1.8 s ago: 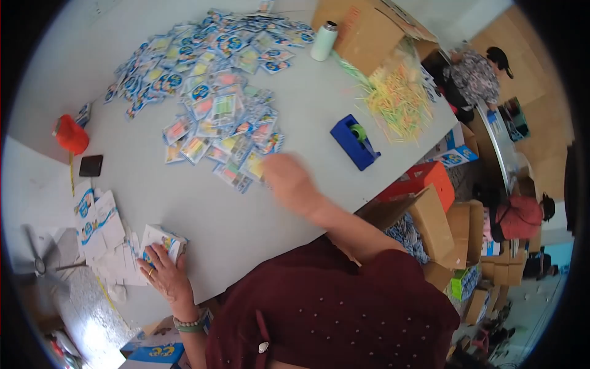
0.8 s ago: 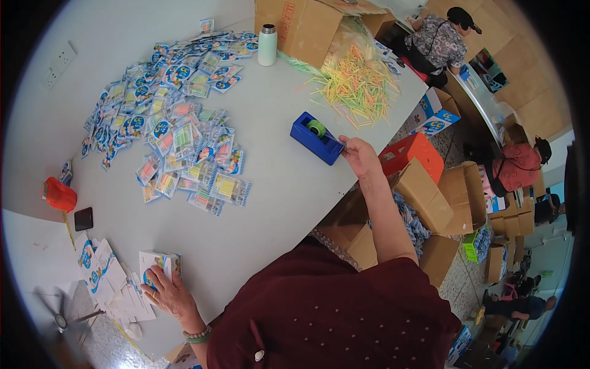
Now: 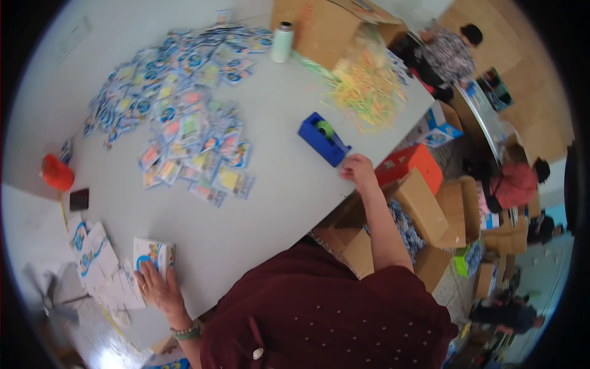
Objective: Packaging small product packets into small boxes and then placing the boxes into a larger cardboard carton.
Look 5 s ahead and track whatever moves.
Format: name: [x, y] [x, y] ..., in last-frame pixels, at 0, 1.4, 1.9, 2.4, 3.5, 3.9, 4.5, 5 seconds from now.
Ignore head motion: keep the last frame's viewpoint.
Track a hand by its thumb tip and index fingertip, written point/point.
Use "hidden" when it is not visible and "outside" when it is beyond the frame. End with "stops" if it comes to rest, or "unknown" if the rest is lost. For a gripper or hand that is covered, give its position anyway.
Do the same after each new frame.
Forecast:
closed white and blue product box: [154, 257] [142, 265] [150, 264] [153, 338] outside outside outside outside
left hand: [167, 268]/[148, 260] [182, 265]/[170, 252] [182, 242]/[155, 233] [178, 301]/[129, 288] outside [194, 362]/[161, 357] [201, 358]/[178, 361] [201, 357]/[181, 361]
right hand: [348, 163]/[348, 164] [179, 251]/[186, 246] [191, 230]/[197, 229] [189, 217]/[193, 217] [204, 222]/[204, 222] [206, 223]/[204, 223] [206, 225]/[205, 225] [201, 236]/[198, 235]

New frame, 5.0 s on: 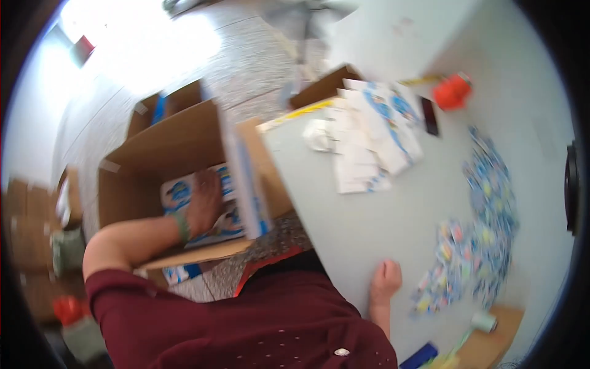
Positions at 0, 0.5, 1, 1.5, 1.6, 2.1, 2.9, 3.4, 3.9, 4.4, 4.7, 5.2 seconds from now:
folding white and blue product box: [385, 125] [390, 127] [372, 162] [385, 252] [384, 272] [374, 253] [377, 259] [374, 258] [372, 242] [408, 273] [402, 265] [395, 258]
left hand: [226, 205]/[222, 176] [201, 190]/[204, 175] [324, 275]/[327, 262] [354, 250]/[358, 237] [347, 252]/[353, 239] [366, 227]/[369, 208] [382, 235]/[389, 231] [392, 239]/[392, 240] [378, 226]/[388, 211] [373, 273]/[375, 271] [377, 268]/[371, 264] [374, 262]/[389, 241]
right hand: [384, 265]/[385, 263] [381, 169]/[394, 153] [387, 211]/[390, 214] [414, 258]/[435, 249] [418, 260]/[431, 250] [399, 263]/[407, 247] [397, 271]/[401, 261] [394, 272]/[392, 265] [385, 272]/[387, 259] [408, 298]/[412, 296] [388, 295]/[406, 286] [374, 288]/[394, 276]

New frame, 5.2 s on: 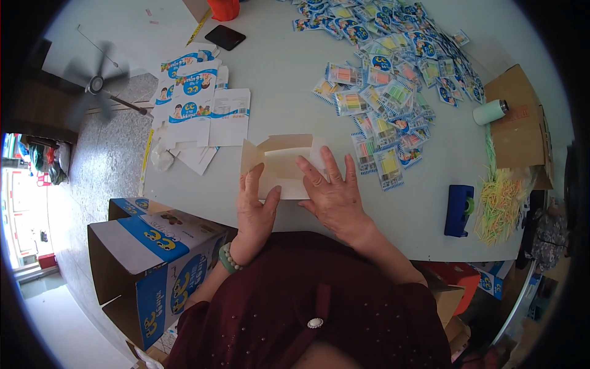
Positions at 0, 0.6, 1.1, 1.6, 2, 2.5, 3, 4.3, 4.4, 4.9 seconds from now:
folding white and blue product box: [286, 168] [296, 162] hidden hidden hidden hidden hidden [343, 216] [343, 217] [344, 229]
left hand: [274, 189]/[261, 162] [262, 165]/[258, 146] [297, 146]/[299, 128] [302, 137]/[307, 118] [309, 131]/[314, 114] [319, 128]/[324, 113] [331, 128]/[335, 115] [328, 187]/[329, 177] [330, 187]/[331, 177] [333, 196]/[336, 187]
right hand: [307, 206]/[306, 181] [316, 152]/[314, 150] [302, 148]/[309, 143] [297, 141]/[308, 129] [298, 147]/[317, 132] [306, 170]/[307, 156] [307, 151]/[308, 144] [357, 210]/[358, 193] [355, 212]/[358, 190] [351, 227]/[357, 208]

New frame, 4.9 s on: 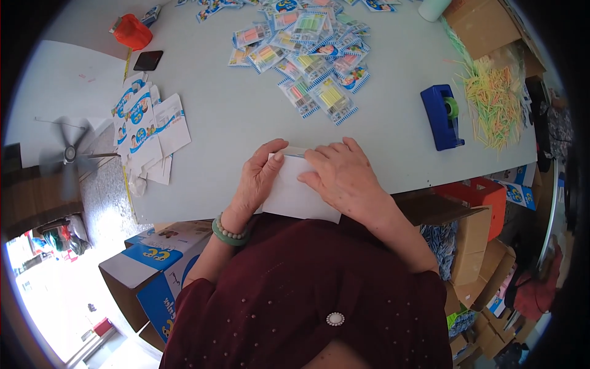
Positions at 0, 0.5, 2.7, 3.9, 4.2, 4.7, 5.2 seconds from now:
folding white and blue product box: [300, 184] [310, 168] [165, 173] [151, 172] stops
stack of candy packets: hidden hidden hidden [301, 129] [310, 127] [248, 154] [237, 160]
right hand: [311, 180]/[310, 157] [308, 161]/[317, 150] [305, 124]/[302, 105] [308, 130]/[311, 122] [315, 127]/[311, 120] [268, 141]/[267, 132] [281, 115]/[275, 112]

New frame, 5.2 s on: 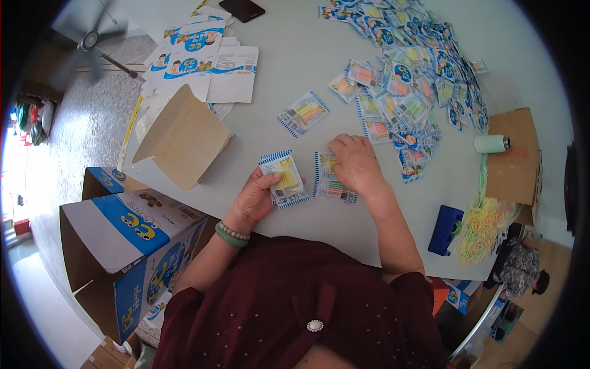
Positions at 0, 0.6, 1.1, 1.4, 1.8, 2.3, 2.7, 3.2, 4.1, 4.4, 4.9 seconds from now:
stack of candy packets: [283, 179] [290, 177] [291, 170] [293, 170] [292, 173] [292, 174] [294, 174] [293, 174] [302, 173] [286, 174] [285, 176]
yellow candy packet: [303, 113] [296, 122] [331, 147] [294, 165] hidden hidden hidden hidden hidden hidden hidden
green and pink candy packet: [336, 189] [336, 189] [336, 189] [336, 189] [336, 189] [336, 189] [336, 189] [375, 185] [314, 169] [294, 171] [291, 173]
pink candy packet: [376, 128] [376, 128] [376, 128] [376, 128] [376, 128] [340, 173] hidden hidden hidden hidden hidden
green candy packet: [414, 107] [414, 107] [414, 107] [414, 107] [414, 107] [414, 107] [414, 107] [414, 107] [413, 108] [356, 148] [352, 176]
left hand: [279, 174]/[286, 159] [284, 169]/[292, 160] [283, 160]/[293, 154] [297, 169]/[297, 154] [289, 168]/[292, 156] [291, 169]/[294, 157] [292, 170]/[295, 158] [293, 170]/[295, 157] [302, 169]/[307, 160] [287, 170]/[290, 160] [287, 170]/[287, 161]
right hand: [341, 161]/[338, 155] [306, 118]/[298, 113] [332, 156]/[337, 138] [304, 185]/[312, 166] [337, 178]/[349, 174] [345, 177]/[349, 172] [352, 166]/[343, 163] [373, 189]/[377, 181] [403, 110]/[423, 110] [357, 162]/[363, 129] [348, 185]/[361, 174]

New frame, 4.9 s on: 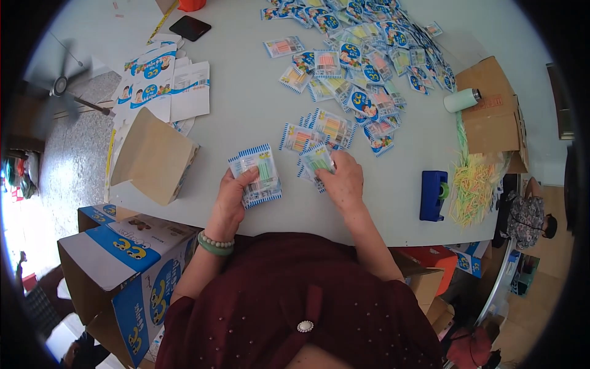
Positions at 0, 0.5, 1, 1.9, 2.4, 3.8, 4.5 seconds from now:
stack of candy packets: [255, 175] [255, 177] [263, 178] [270, 176] [279, 157] [261, 183] [263, 179]
green candy packet: [319, 161] [343, 141] [271, 166] hidden hidden hidden hidden
yellow candy packet: [333, 126] [333, 126] [333, 126] hidden hidden [326, 125] [318, 140]
left hand: [255, 169]/[255, 161] [255, 170]/[255, 162] [262, 171]/[259, 159] [267, 171]/[268, 160] [266, 148]/[266, 143] [259, 182]/[266, 168] [261, 176]/[269, 165]
right hand: [320, 172]/[331, 159] [343, 145]/[340, 133] [272, 180]/[277, 165] [298, 141]/[312, 134] [283, 159]/[284, 148] [330, 128]/[332, 114] [324, 148]/[334, 138]

